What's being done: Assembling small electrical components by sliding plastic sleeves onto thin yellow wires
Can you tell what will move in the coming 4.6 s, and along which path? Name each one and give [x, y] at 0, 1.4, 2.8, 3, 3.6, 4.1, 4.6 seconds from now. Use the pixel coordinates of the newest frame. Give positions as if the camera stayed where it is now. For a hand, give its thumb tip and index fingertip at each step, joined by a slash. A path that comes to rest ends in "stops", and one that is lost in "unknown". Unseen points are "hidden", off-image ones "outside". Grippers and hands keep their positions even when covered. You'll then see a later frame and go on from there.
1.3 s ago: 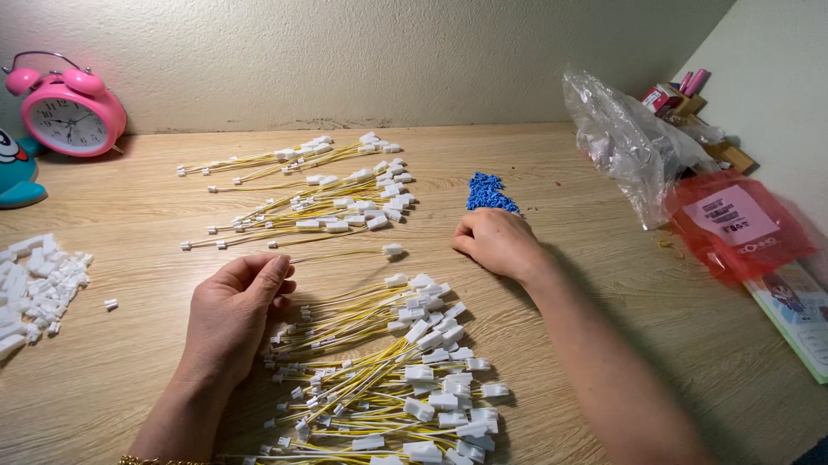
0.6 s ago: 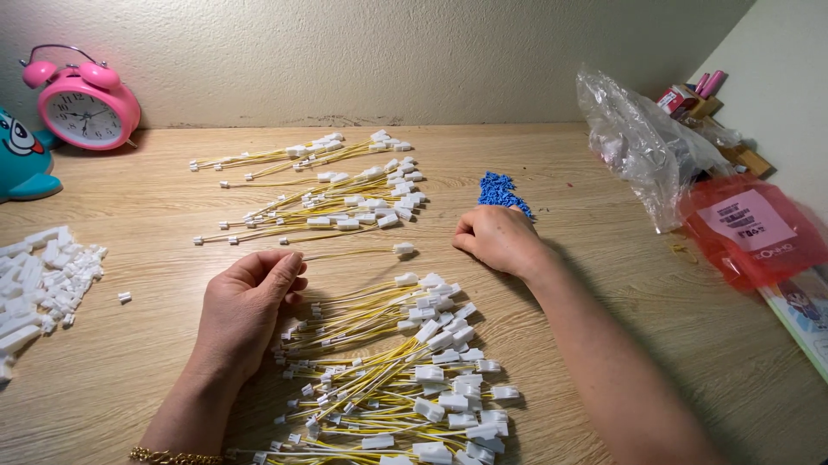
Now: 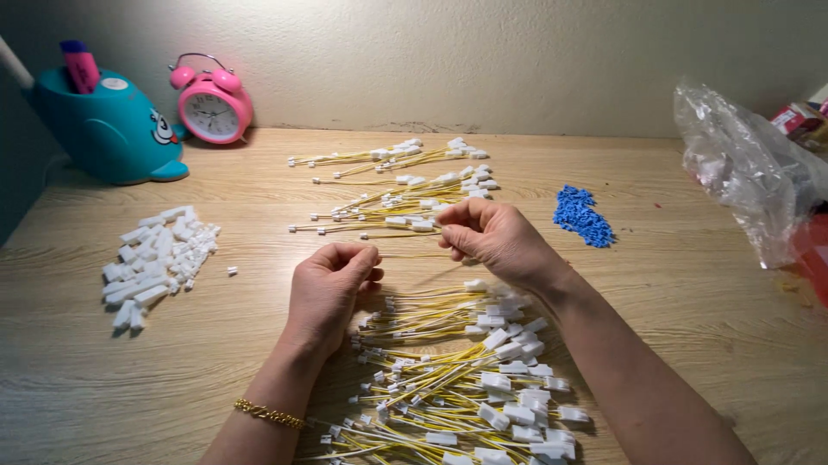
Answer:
yellow wire with white connectors: [417, 256] [387, 256] [392, 256] [391, 259] stops
left hand: [377, 252]/[373, 252] [376, 248]/[370, 237] [384, 250]/[374, 237] stops
right hand: [441, 234]/[437, 222] [397, 258]/[395, 249] [393, 257]/[390, 251] [387, 263]/[381, 256] [386, 264]/[386, 262] [385, 260]/[388, 255] [382, 269]/[384, 267]

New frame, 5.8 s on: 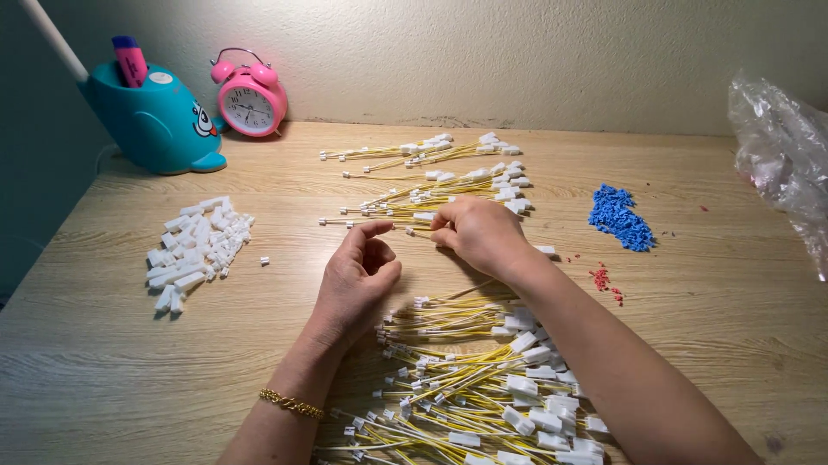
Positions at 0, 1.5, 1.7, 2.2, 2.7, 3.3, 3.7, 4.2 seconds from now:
yellow wire with white connectors: [427, 234] [427, 246] [436, 244] [435, 248] [454, 252] [452, 250] [454, 250] [450, 263]
left hand: [395, 267]/[392, 228] [405, 247]/[404, 244] [413, 249]/[411, 240] [409, 246]/[413, 243] [400, 253]/[397, 241] [399, 250]/[395, 237] [402, 248]/[400, 240] [420, 255]/[424, 245]
right hand: [434, 235]/[436, 234] [437, 244]/[447, 245] [444, 243]/[454, 246] [442, 244]/[454, 245] [495, 222]/[501, 216] [565, 256]/[567, 258] [560, 250]/[569, 258] [452, 241]/[449, 247]

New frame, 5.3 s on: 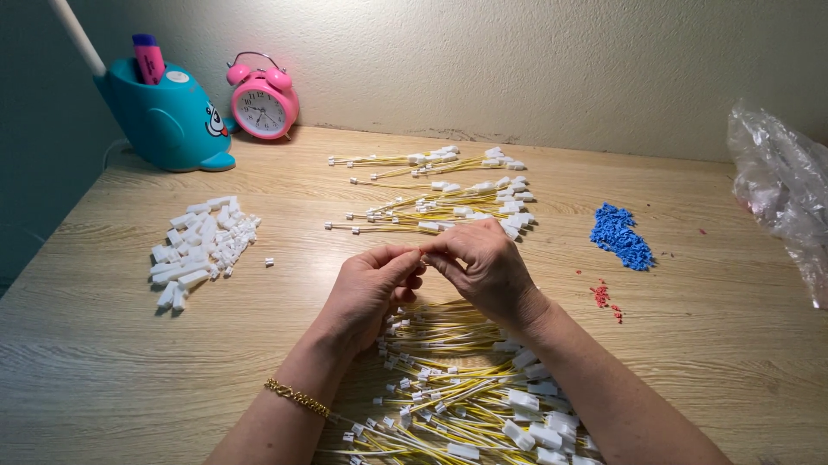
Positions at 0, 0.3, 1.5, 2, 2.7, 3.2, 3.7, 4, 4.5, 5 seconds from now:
yellow wire with white connectors: [430, 265] [431, 268] [425, 262] [423, 264] [423, 261] [424, 260] [450, 280] [446, 300] stops
left hand: [420, 252]/[423, 254] [425, 254]/[423, 259] [414, 253]/[410, 245] [414, 257]/[409, 242] [416, 256]/[410, 238] [422, 258]/[414, 233] [423, 274]/[421, 246] [415, 272]/[415, 250] [384, 259]/[388, 228] [371, 246]/[366, 222]
right hand: [421, 255]/[419, 256] [427, 255]/[422, 253] [427, 262]/[422, 260] [425, 264]/[423, 264] [426, 262]/[420, 263] [434, 266]/[428, 261] [472, 270]/[467, 285] [462, 244]/[464, 235] [449, 241]/[458, 235] [457, 243]/[465, 238]

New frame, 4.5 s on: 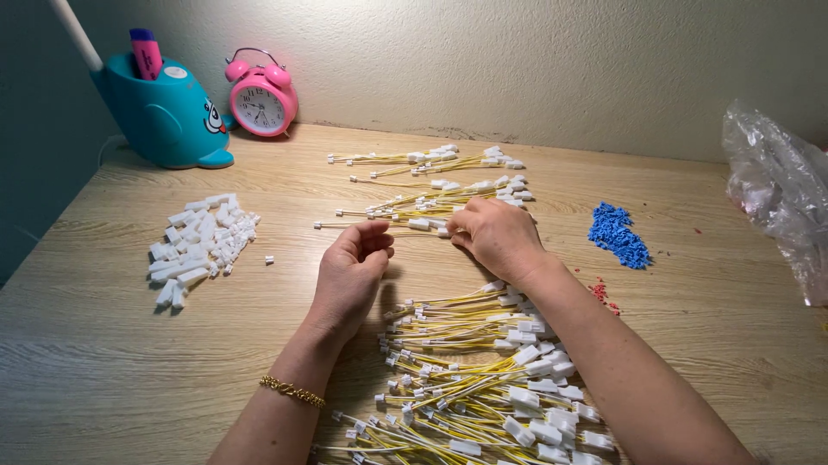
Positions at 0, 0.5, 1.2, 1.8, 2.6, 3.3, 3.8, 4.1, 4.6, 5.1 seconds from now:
yellow wire with white connectors: [406, 232] [416, 233] [441, 235] [462, 243] [457, 263] [460, 269] [433, 261] [427, 260] [420, 256] [420, 254]
left hand: [385, 256]/[389, 225] [372, 243]/[367, 220] [378, 234]/[384, 230] [389, 244]/[389, 246] [403, 250]/[399, 251] [405, 252]/[405, 253] [405, 247]/[407, 245] [405, 245]/[404, 239] stops
right hand: [450, 238]/[458, 233] [458, 240]/[466, 236] [500, 250]/[502, 245] [519, 245]/[514, 244] [568, 261]/[578, 270] [522, 242]/[521, 239] [442, 242]/[435, 243] [419, 243]/[419, 242] [416, 252]/[413, 249] [415, 256]/[414, 250]

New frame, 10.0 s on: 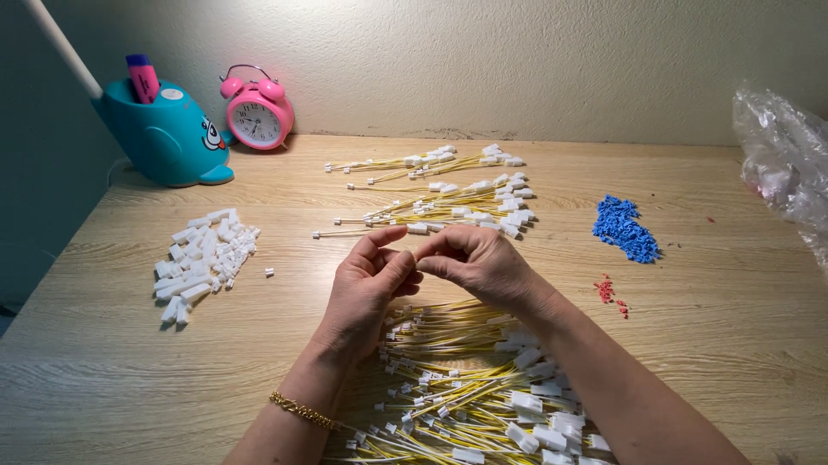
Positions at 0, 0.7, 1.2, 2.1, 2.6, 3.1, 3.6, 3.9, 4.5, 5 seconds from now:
yellow wire with white connectors: [418, 261] [423, 265] [451, 303] [451, 303] [451, 303] hidden hidden hidden hidden hidden
yellow wire with white connectors: [366, 231] [366, 231] [366, 231] [449, 247] [454, 248] [445, 270] [443, 260] [444, 261] [446, 262] [429, 258]
left hand: [410, 254]/[404, 233] [417, 258]/[409, 228] [424, 291]/[429, 284] [388, 247]/[392, 234] [395, 250]/[400, 238] [392, 253]/[389, 253] [389, 250]/[387, 251] [389, 251]/[389, 251] [394, 253]/[391, 248] [405, 255]/[403, 250]
right hand: [415, 263]/[411, 252] [429, 269]/[423, 266] [422, 237]/[426, 230] [513, 268]/[508, 260] [515, 263]/[511, 256] [564, 230]/[558, 227] [594, 275]/[595, 284] [588, 269]/[592, 274] [563, 275]/[566, 278] [440, 243]/[434, 236]

